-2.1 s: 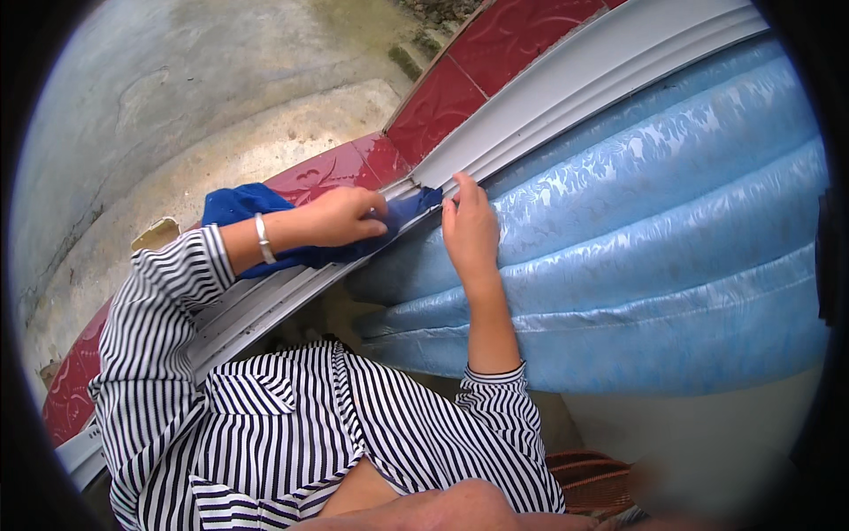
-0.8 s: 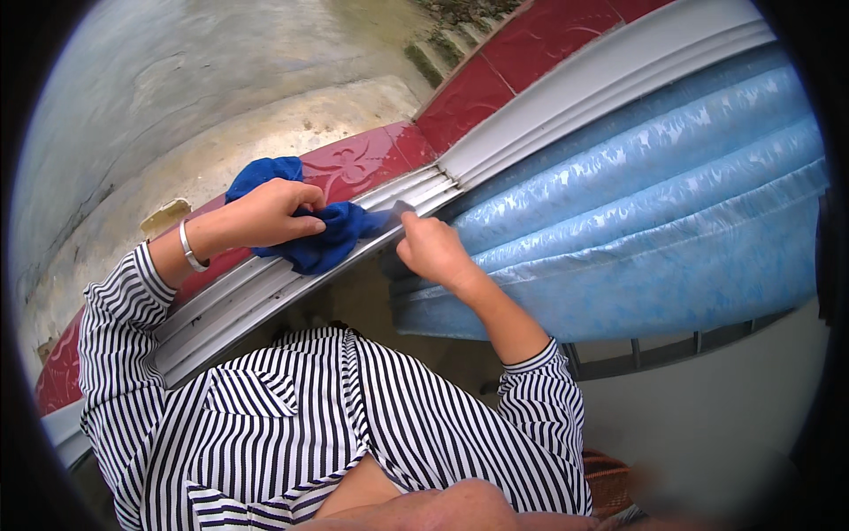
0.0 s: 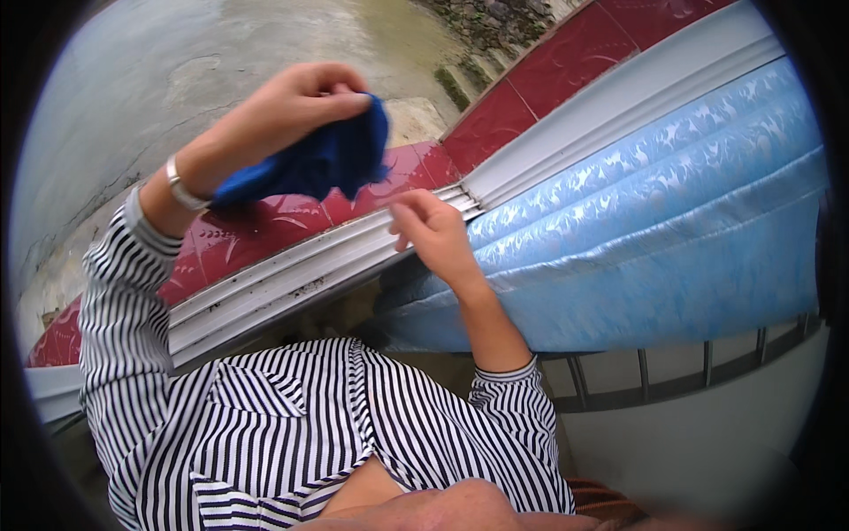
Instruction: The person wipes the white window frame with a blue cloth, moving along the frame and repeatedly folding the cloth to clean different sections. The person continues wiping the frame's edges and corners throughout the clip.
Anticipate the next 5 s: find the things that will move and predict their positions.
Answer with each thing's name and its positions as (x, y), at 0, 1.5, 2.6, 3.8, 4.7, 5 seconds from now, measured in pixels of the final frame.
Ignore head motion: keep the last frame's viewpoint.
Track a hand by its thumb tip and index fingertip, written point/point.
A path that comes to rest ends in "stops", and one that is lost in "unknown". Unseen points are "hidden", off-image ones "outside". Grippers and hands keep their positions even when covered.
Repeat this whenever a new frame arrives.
blue cloth: (322, 157) (354, 215) (340, 210) (347, 215) (348, 219) (336, 224)
left hand: (364, 104)/(364, 106) (404, 218)/(402, 211) (340, 212)/(339, 201) (394, 205)/(391, 197) stops
right hand: (394, 208)/(389, 206) (452, 201)/(454, 195) (402, 238)/(410, 233) (448, 199)/(448, 196) (444, 198)/(445, 194) (436, 202)/(437, 202)

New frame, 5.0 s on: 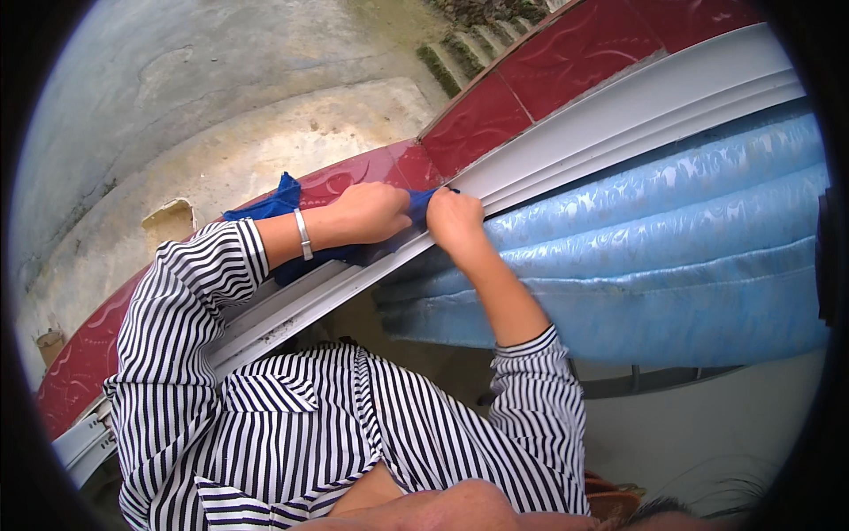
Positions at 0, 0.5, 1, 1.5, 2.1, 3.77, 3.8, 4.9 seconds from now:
blue cloth: (338, 239) (337, 227) (215, 291) (292, 197) (384, 120) (343, 225) (331, 229) (387, 218)
left hand: (401, 224)/(395, 213) (377, 238)/(377, 215) (199, 282)/(212, 262) (313, 147)/(321, 136) (382, 120)/(381, 115) (323, 231)/(334, 220) (310, 235)/(322, 225) (380, 231)/(384, 219)
right hand: (442, 209)/(442, 207) (436, 214)/(437, 219) (297, 299)/(304, 293) (368, 226)/(364, 220) (463, 235)/(460, 229) (376, 227)/(402, 221) (365, 233)/(391, 226) (462, 216)/(465, 199)

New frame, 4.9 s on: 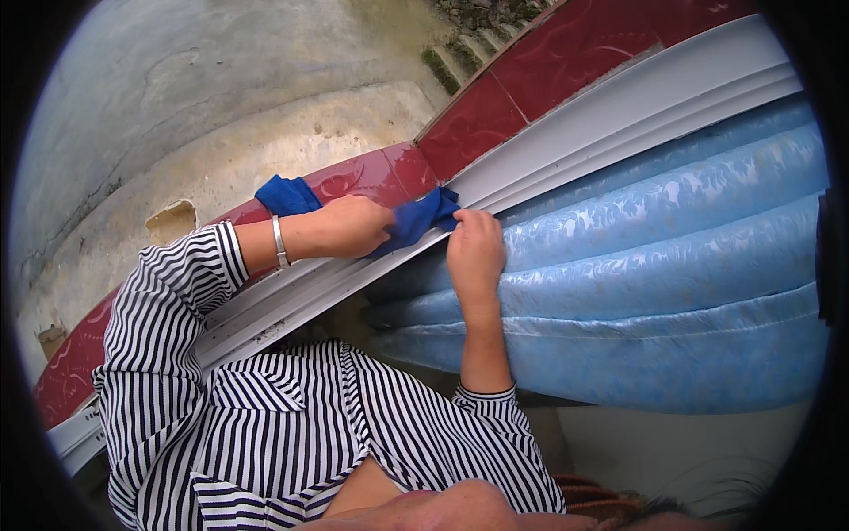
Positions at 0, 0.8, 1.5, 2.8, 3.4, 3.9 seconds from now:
blue cloth: (387, 226) (349, 235) (152, 212) (380, 208) (391, 207) (457, 197)
left hand: (381, 238)/(385, 226) (322, 233)/(325, 227) (140, 153)/(152, 144) (398, 214)/(398, 202) (384, 217)/(398, 212) (468, 193)/(485, 177)
right hand: (459, 224)/(462, 208) (438, 241)/(426, 224) (288, 280)/(281, 259) (427, 192)/(453, 180) (427, 188)/(429, 185) (489, 177)/(524, 168)

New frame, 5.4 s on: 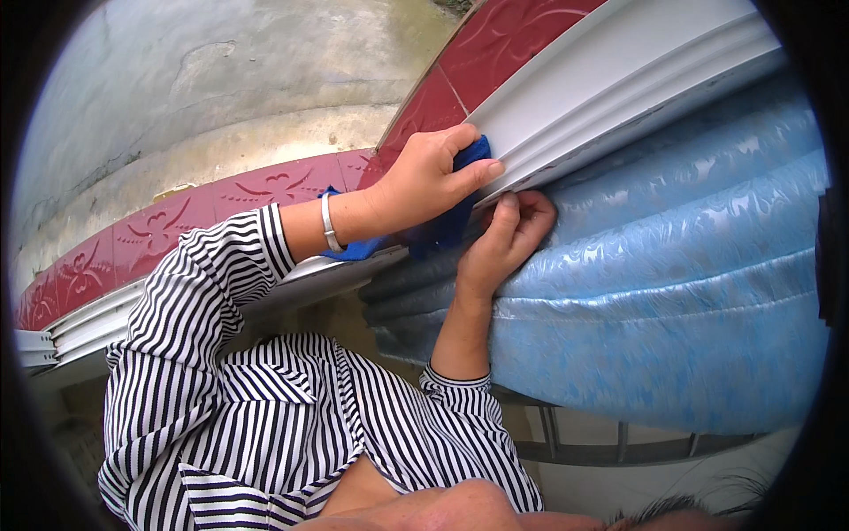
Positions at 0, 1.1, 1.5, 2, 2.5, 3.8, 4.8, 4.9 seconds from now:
blue cloth: (427, 219) (387, 202) (381, 206) (342, 237) (360, 230) (305, 249) (316, 244) (318, 244)
left hand: (496, 169)/(477, 156) (427, 239)/(444, 204) (426, 250)/(449, 199) (387, 232)/(381, 224) (400, 195)/(425, 195) (360, 235)/(372, 235) (363, 217)/(372, 209) (369, 213)/(370, 208)

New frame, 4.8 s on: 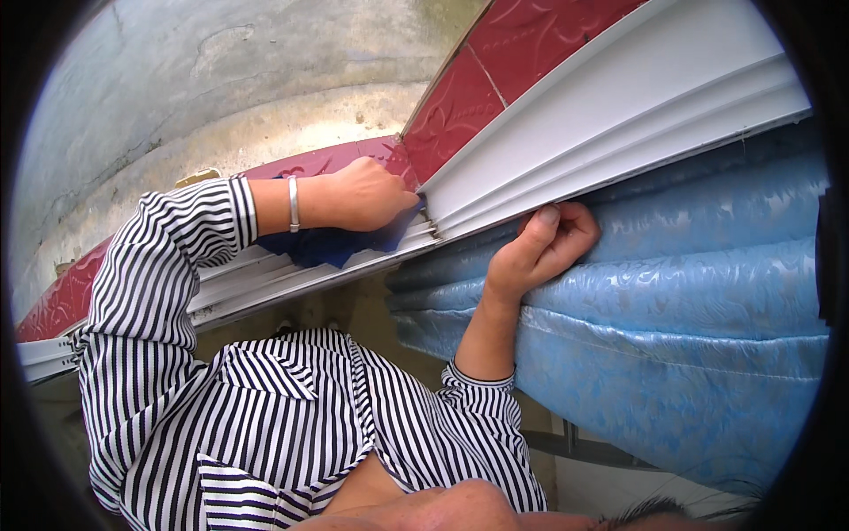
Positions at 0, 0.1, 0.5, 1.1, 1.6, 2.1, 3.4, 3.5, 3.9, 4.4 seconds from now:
blue cloth: (338, 239) (340, 239) (273, 265) (341, 229) (256, 244) (341, 228) (220, 263) (180, 276) (176, 222) (353, 219)
left hand: (388, 211)/(398, 202) (394, 207)/(396, 201) (327, 226)/(325, 224) (393, 221)/(401, 212) (301, 235)/(305, 230) (344, 222)/(382, 173) (198, 269)/(216, 265) (167, 265)/(181, 263) (159, 234)/(182, 211) (382, 220)/(401, 218)
right hand: (551, 208)/(559, 202) (554, 206)/(562, 201) (548, 207)/(553, 202) (539, 208)/(558, 205) (467, 230)/(481, 221) (425, 209)/(439, 188) (267, 273)/(277, 269) (227, 287)/(237, 283) (235, 237)/(248, 223) (457, 202)/(460, 193)

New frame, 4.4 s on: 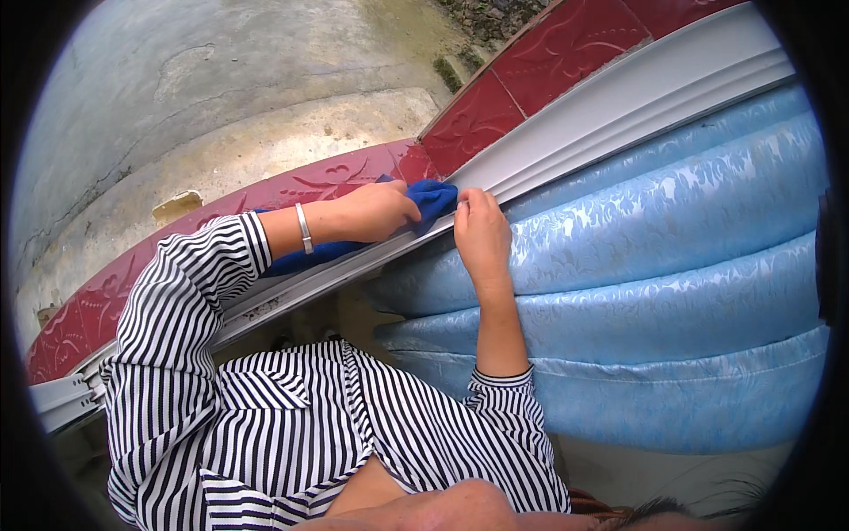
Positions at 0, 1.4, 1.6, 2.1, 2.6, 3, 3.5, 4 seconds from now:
blue cloth: (371, 226) (317, 237) (305, 241) (222, 274) (209, 229) (344, 189) (324, 219) (351, 251)
left hand: (399, 224)/(414, 222) (324, 212)/(338, 214) (294, 212)/(308, 214) (194, 237)/(205, 241) (228, 170)/(240, 156) (345, 137)/(364, 116) (354, 190)/(378, 177) (360, 220)/(357, 236)
right hand: (463, 204)/(464, 196) (412, 261)/(422, 226) (392, 273)/(402, 235) (291, 340)/(300, 288) (270, 250)/(270, 227) (373, 235)/(367, 218) (357, 256)/(355, 216) (438, 227)/(447, 213)

